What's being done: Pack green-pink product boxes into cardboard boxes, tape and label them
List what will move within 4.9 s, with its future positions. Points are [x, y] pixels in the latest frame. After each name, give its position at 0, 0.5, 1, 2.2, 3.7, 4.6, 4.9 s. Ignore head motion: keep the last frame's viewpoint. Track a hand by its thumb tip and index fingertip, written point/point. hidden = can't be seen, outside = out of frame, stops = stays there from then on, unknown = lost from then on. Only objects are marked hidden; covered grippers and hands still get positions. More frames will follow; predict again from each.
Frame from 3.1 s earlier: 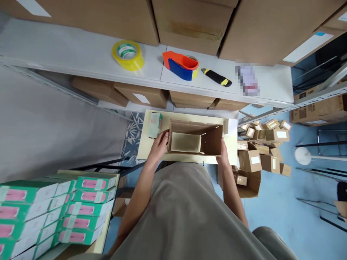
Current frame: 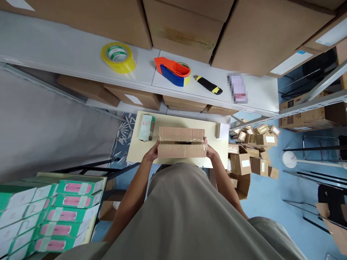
brown cardboard shipping box: [182, 142] [180, 135] hidden [180, 140] [177, 141] stops
orange and blue tape dispenser: [173, 72] [173, 72] [173, 72] [173, 72] [172, 76] [177, 148] [178, 151]
left hand: [164, 135]/[171, 139] [165, 131]/[170, 131] unknown
right hand: [203, 136]/[191, 140] [200, 129]/[190, 134] unknown

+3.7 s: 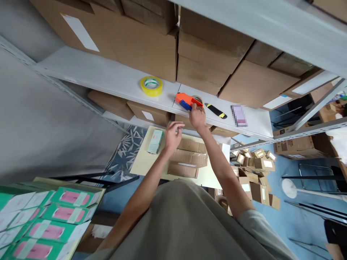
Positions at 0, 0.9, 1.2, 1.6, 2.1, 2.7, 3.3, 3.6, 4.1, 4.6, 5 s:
brown cardboard shipping box: [188, 157] [188, 157] [188, 157] [188, 157] [188, 157] [188, 157] [189, 155] [193, 156] [197, 154] stops
orange and blue tape dispenser: [189, 102] [188, 161] [189, 164] [194, 166] [200, 146] [194, 153] [195, 155] [196, 155] [229, 161] [215, 159] [215, 165]
left hand: [181, 127]/[184, 126] [183, 152]/[183, 149] [186, 153]/[183, 153] [180, 151]/[177, 152] [172, 142]/[170, 145] [172, 148]/[169, 151] [179, 146]/[178, 141] stops
right hand: [190, 112]/[191, 108] [187, 167]/[187, 162] [188, 171]/[189, 167] [194, 170]/[201, 172] [196, 151]/[205, 151] [190, 157]/[198, 158] [192, 159]/[198, 157] [193, 159]/[198, 158] [224, 162]/[231, 163] [210, 159]/[211, 160] [212, 168]/[215, 169]

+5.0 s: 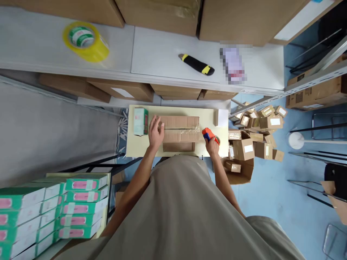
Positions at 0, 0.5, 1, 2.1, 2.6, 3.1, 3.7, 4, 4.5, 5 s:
brown cardboard shipping box: [179, 131] [175, 131] [171, 133] [165, 125] [168, 129] [172, 135] [101, 200] outside outside outside
left hand: [163, 124]/[160, 116] [166, 126]/[158, 122] [159, 128]/[160, 128] [138, 132]/[151, 132] [160, 147]/[165, 134] [161, 150]/[153, 138] [103, 212]/[109, 203] outside outside outside
right hand: [206, 139]/[211, 139] [197, 128]/[201, 126] unknown

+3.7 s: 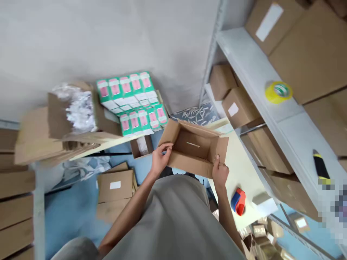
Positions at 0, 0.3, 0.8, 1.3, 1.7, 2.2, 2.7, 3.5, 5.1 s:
brown cardboard shipping box: [194, 147] [142, 129] [133, 119] [131, 115] [132, 115] [131, 114] [131, 112] [136, 113] [233, 163]
green and pink product box: [220, 126] [220, 126] [220, 126] [220, 126] [220, 126] [220, 126] [220, 126] [220, 126] [225, 130]
crumpled white paper wad: hidden hidden hidden hidden [115, 114] [130, 123] [131, 121] [132, 117] [221, 147]
clear plastic filler piece: hidden hidden hidden hidden hidden hidden [119, 108] [137, 111] [230, 155]
left hand: [170, 147]/[172, 146] [109, 139]/[115, 137] [57, 121]/[64, 116] [58, 112]/[64, 114] [68, 107]/[73, 102] [73, 116]/[72, 115] [84, 102]/[87, 102] [98, 109]/[100, 103] [223, 140]/[221, 136]
right hand: [217, 156]/[211, 167] [167, 125]/[172, 138] [145, 111]/[149, 126] [145, 109]/[147, 122] [145, 107]/[148, 120] [145, 106]/[147, 118] [145, 105]/[148, 117] [157, 116]/[164, 123] [248, 187]/[238, 190]

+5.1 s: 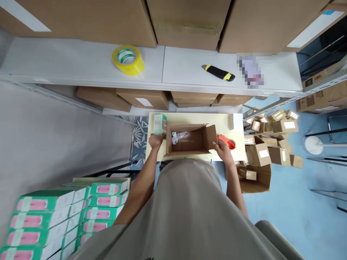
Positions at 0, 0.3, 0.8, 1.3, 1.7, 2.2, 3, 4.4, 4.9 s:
brown cardboard shipping box: [189, 139] [189, 140] [190, 140] [188, 138] [189, 140] [145, 173] [84, 235] [78, 246] [77, 247]
green and pink product box: [159, 124] [148, 120] [189, 137] [187, 136] [184, 145] [141, 181] [95, 240] [84, 253] [85, 252]
crumpled white paper wad: [175, 137] [176, 139] [176, 139] [176, 139] [176, 139] [132, 169] hidden hidden hidden
clear plastic filler piece: [184, 135] [182, 136] [182, 136] [182, 136] [182, 136] [137, 169] hidden [83, 247] [78, 254]
left hand: [167, 133]/[163, 132] [155, 137]/[144, 131] [176, 148]/[178, 135] [171, 143]/[177, 131] [168, 144]/[166, 141] [115, 202]/[123, 207] outside outside outside
right hand: [212, 141]/[213, 146] [215, 138]/[212, 135] [203, 145]/[208, 127] [200, 143]/[196, 131] [206, 142]/[209, 138] [164, 163]/[168, 155] [70, 231]/[85, 215] [64, 237]/[79, 220] [63, 240]/[81, 219]

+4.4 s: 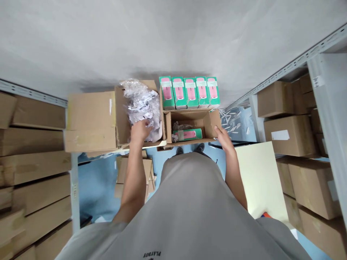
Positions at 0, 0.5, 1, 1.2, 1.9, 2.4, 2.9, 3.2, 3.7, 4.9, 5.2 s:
brown cardboard shipping box: [192, 127] [192, 127] [194, 135] [211, 144] [275, 184] [281, 190] [280, 189] [277, 187] [278, 189] [286, 190] [286, 190]
orange and blue tape dispenser: [266, 216] [266, 216] [266, 216] [266, 216] [266, 216] [266, 216] [266, 216] [266, 216] [267, 220] [290, 196] [289, 196]
green and pink product box: [189, 134] [191, 135] [193, 140] [209, 145] [269, 186] [278, 191] hidden hidden hidden hidden hidden
clear plastic filler piece: [184, 126] [186, 128] [188, 131] [208, 135] [273, 178] hidden hidden hidden hidden hidden hidden
clear plastic filler piece: [177, 135] [177, 137] [176, 139] [195, 140] [264, 172] hidden hidden hidden hidden hidden hidden
crumpled white paper wad: hidden [188, 130] [205, 130] [224, 140] [281, 192] hidden hidden hidden hidden hidden hidden
left hand: [152, 128]/[150, 124] [185, 132]/[184, 124] [168, 137]/[170, 129] [185, 138]/[189, 129] [266, 164]/[271, 163] [275, 185]/[277, 176] [273, 174]/[295, 172] [272, 174]/[275, 172] [271, 175]/[273, 172] [284, 180]/[277, 179] [283, 183]/[277, 182]
right hand: [214, 125]/[211, 123] [213, 126]/[210, 124] [219, 138]/[215, 134] [237, 157]/[230, 151] [290, 208]/[276, 197] [276, 203]/[276, 199] [280, 206]/[292, 209] [278, 203]/[278, 198] [267, 217]/[267, 220] [298, 203]/[289, 205] [296, 202]/[289, 205]

